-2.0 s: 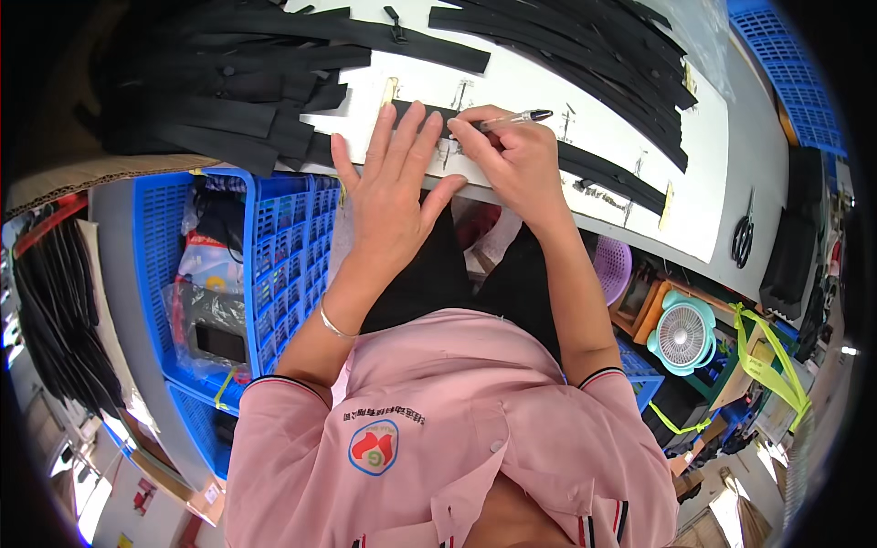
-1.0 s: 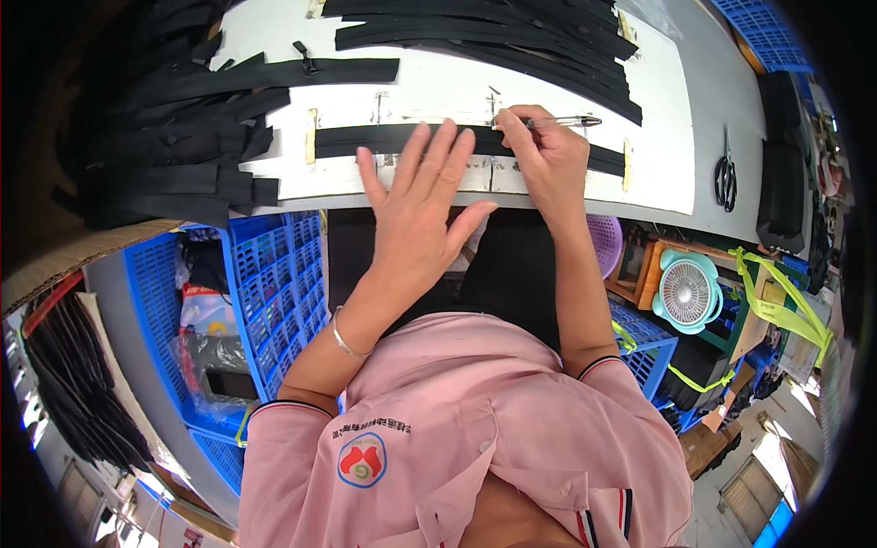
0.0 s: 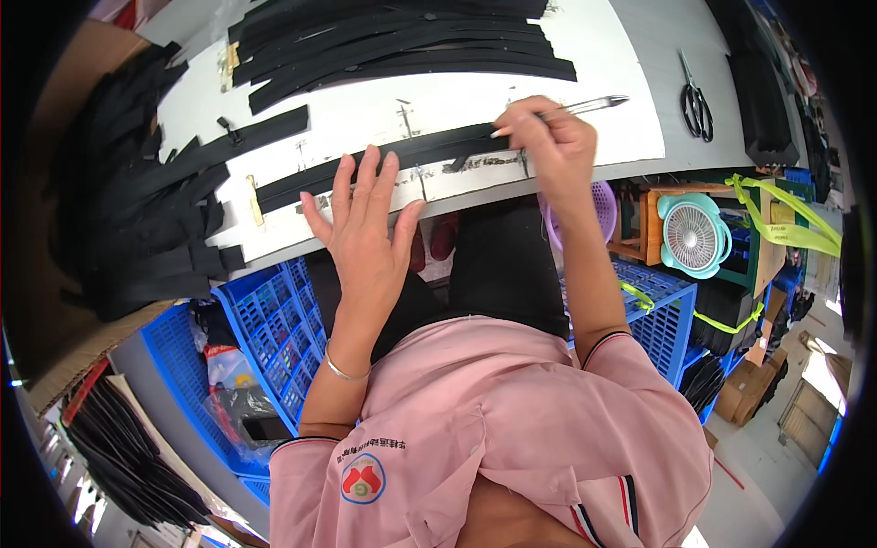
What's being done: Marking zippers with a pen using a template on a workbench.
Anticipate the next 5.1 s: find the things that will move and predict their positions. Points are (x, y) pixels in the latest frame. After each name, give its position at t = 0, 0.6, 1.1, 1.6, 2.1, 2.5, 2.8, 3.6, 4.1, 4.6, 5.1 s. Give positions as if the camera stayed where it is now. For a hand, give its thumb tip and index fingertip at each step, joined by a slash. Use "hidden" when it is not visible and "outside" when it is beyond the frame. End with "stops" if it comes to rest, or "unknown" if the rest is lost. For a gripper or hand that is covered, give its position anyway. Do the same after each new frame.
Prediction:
clear pen: (565, 112) (552, 109) (550, 115) (574, 127) (519, 85) (536, 190) (540, 182) (572, 162) (544, 171) (362, 133) (358, 146)
black zipper: (418, 149) (414, 151) (409, 150) (409, 149) (398, 79) (412, 104) (397, 64) (389, 68) stops
black zipper: (206, 155) (206, 155) (206, 155) (206, 155) (164, 163) (371, 162) (400, 132) (403, 144) (382, 159) stops
left hand: (418, 206)/(393, 161) (501, 144)/(500, 130) (498, 142)/(496, 131) (342, 150)/(351, 107) (274, 118)/(273, 107) (481, 153)/(480, 134) (417, 98)/(409, 79) (349, 210)/(294, 170) (351, 222)/(305, 183) unknown
right hand: (507, 115)/(494, 119) (518, 109)/(512, 111) (516, 121)/(514, 126) (528, 117)/(517, 113) (483, 83)/(507, 58) (511, 158)/(523, 132) (514, 173)/(525, 143) (546, 159)/(550, 133) (480, 140)/(470, 111) (322, 157)/(329, 155) (324, 165)/(329, 164)

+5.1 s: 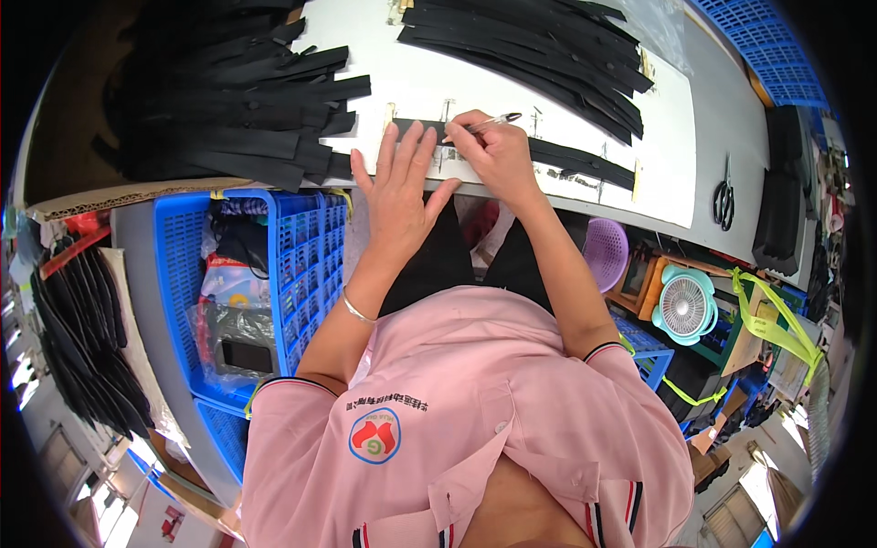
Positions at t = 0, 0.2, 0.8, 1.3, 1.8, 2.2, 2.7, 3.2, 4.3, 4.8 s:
clear pen: (485, 126) (480, 129) (583, 142) (569, 143) (560, 148) (626, 171) (635, 177) (622, 175) (657, 189) (654, 187)
black zipper: (526, 148) (526, 148) (523, 148) (529, 149) (525, 148) (524, 147) (519, 146) (517, 149) (529, 81) (530, 92)
left hand: (456, 183)/(432, 134) (455, 184)/(433, 134) (448, 184)/(426, 136) (520, 163)/(523, 148) (514, 155)/(515, 146) (510, 155)/(511, 148) (554, 168)/(556, 158) (584, 171)/(586, 164) (578, 125)/(578, 106) (341, 106)/(340, 84)
right hand: (452, 127)/(452, 129) (448, 134)/(450, 136) (544, 131)/(542, 136) (537, 136)/(540, 138) (531, 148)/(532, 151) (591, 152)/(584, 150) (604, 159)/(604, 160) (598, 161)/(598, 160) (629, 168)/(625, 169) (624, 166)/(621, 167)

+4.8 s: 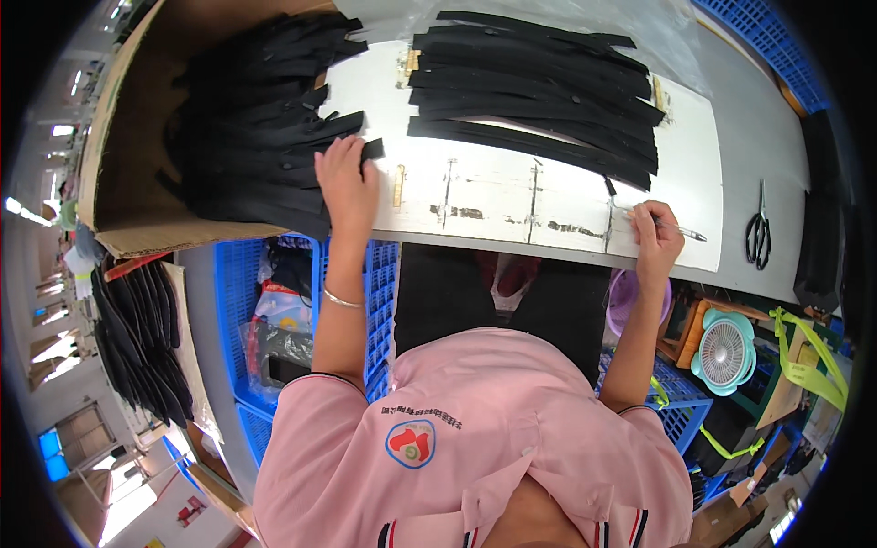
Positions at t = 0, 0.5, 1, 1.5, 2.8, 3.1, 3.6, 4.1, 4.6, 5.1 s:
clear pen: (671, 227) (649, 226) (633, 256) (648, 260) (491, 182) (486, 185) (578, 187) (572, 191) (564, 195) (653, 209)
black zipper: (281, 159) (444, 182) (533, 201) (525, 202) (512, 202) (518, 202) (517, 199) (519, 202) (523, 199) (537, 201)
left hand: (365, 163)/(362, 144) (539, 196)/(538, 184) (520, 233)/(517, 191) (453, 224)/(436, 184) (465, 221)/(442, 186) (465, 220)/(442, 185) (461, 220)/(440, 184) (519, 212)/(522, 202) stops
right hand: (638, 207)/(636, 209) (625, 200)/(626, 185) (617, 244)/(632, 220) (637, 236)/(642, 215) (456, 192)/(460, 184) (456, 195)/(459, 192) (542, 179)/(543, 182) (539, 181)/(542, 183) (533, 197)/(535, 200) (621, 196)/(616, 196)

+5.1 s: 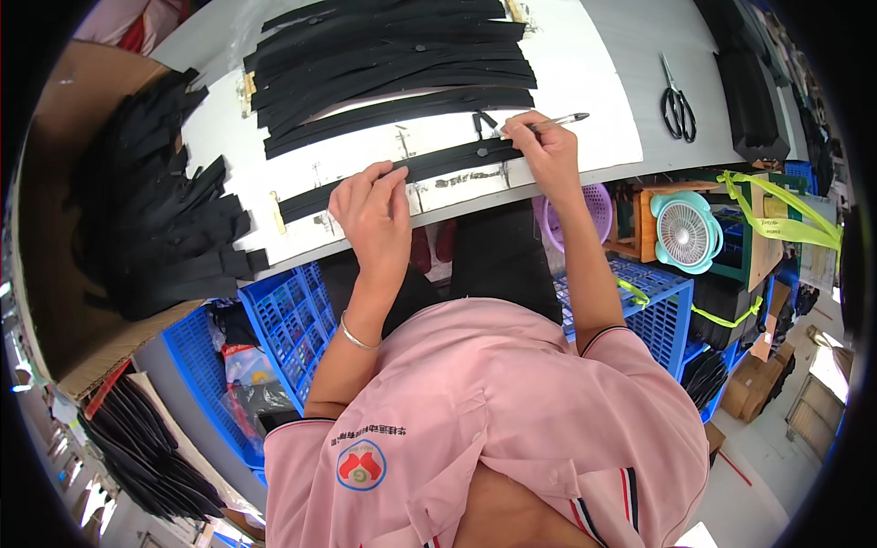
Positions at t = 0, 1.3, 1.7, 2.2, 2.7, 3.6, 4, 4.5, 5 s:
clear pen: (548, 123) (531, 133) (560, 143) (564, 134) (562, 127) (562, 122) (568, 116) (553, 126) (520, 193)
black zipper: (395, 108) (395, 108) (396, 89) (361, 24) stops
black zipper: (411, 167) (397, 167) (394, 73) hidden hidden hidden hidden hidden hidden
black zipper: hidden hidden hidden hidden hidden (174, 262) (174, 263) (230, 222) (391, 174)
pile of black zippers: (386, 55) (386, 55) (390, 35) outside (347, 2) stops
left hand: (401, 184)/(400, 173) (481, 160)/(477, 135) (464, 83)/(460, 38) (423, 63)/(416, 23) (230, 286)/(216, 242) (266, 255)/(245, 241) (243, 253)/(223, 237) (306, 188)/(308, 177) (449, 176)/(453, 152)
right hand: (508, 124)/(503, 125) (496, 146)/(498, 148) (517, 143)/(515, 150) (521, 135)/(518, 139) (521, 126)/(515, 130) (523, 123)/(517, 127) (530, 116)/(522, 118) (515, 116)/(507, 105) (499, 180)/(506, 151)

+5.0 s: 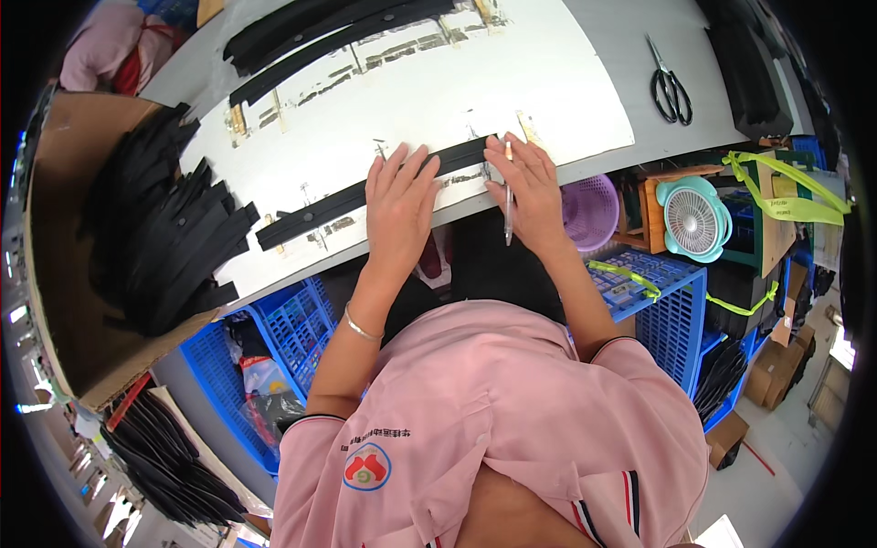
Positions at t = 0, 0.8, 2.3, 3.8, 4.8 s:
clear pen: (508, 196) (523, 130) (521, 124) (445, 147) (340, 164)
black zipper: (373, 189) (389, 183) (396, 180) (399, 178) (402, 176)
left hand: (435, 185)/(437, 161) (450, 198)/(447, 161) (408, 215)/(391, 183) (379, 223)/(340, 193) (361, 234)/(321, 210)
right hand: (487, 184)/(489, 155) (487, 131)/(486, 131) (477, 134)/(473, 140) (409, 165)/(410, 172) (315, 191)/(320, 185)

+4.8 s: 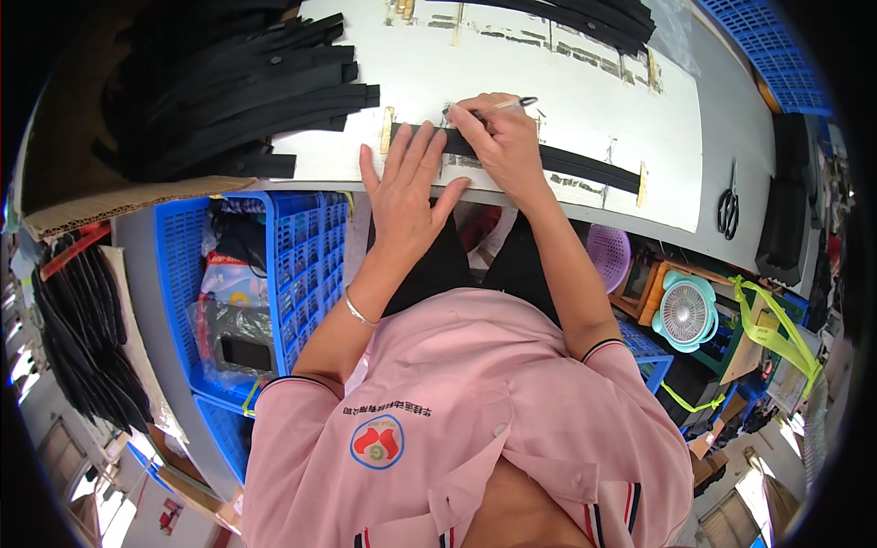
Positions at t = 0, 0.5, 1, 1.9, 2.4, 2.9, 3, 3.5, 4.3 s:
clear pen: (493, 108) (480, 112) (477, 127) (556, 156) (557, 212) (616, 225) (623, 226) (637, 176) (631, 180)
black zipper: (528, 153) (526, 153) (527, 155) (526, 101) (534, 84) stops
black zipper: (267, 110) (267, 110) (267, 110) (259, 108) (434, 113) (530, 152) (535, 153) (530, 149) hidden
left hand: (462, 182)/(440, 137) (464, 182)/(439, 136) (462, 184)/(431, 136) (339, 104)/(335, 92) (515, 158)/(523, 140) (545, 204)/(557, 167) stops
right hand: (455, 116)/(456, 114) (447, 116)/(450, 120) (445, 140)/(443, 137) (543, 138)/(545, 110) (542, 181)/(560, 154) (602, 202)/(621, 180) (611, 202)/(629, 181) (613, 158)/(608, 158) (607, 165)/(601, 169)

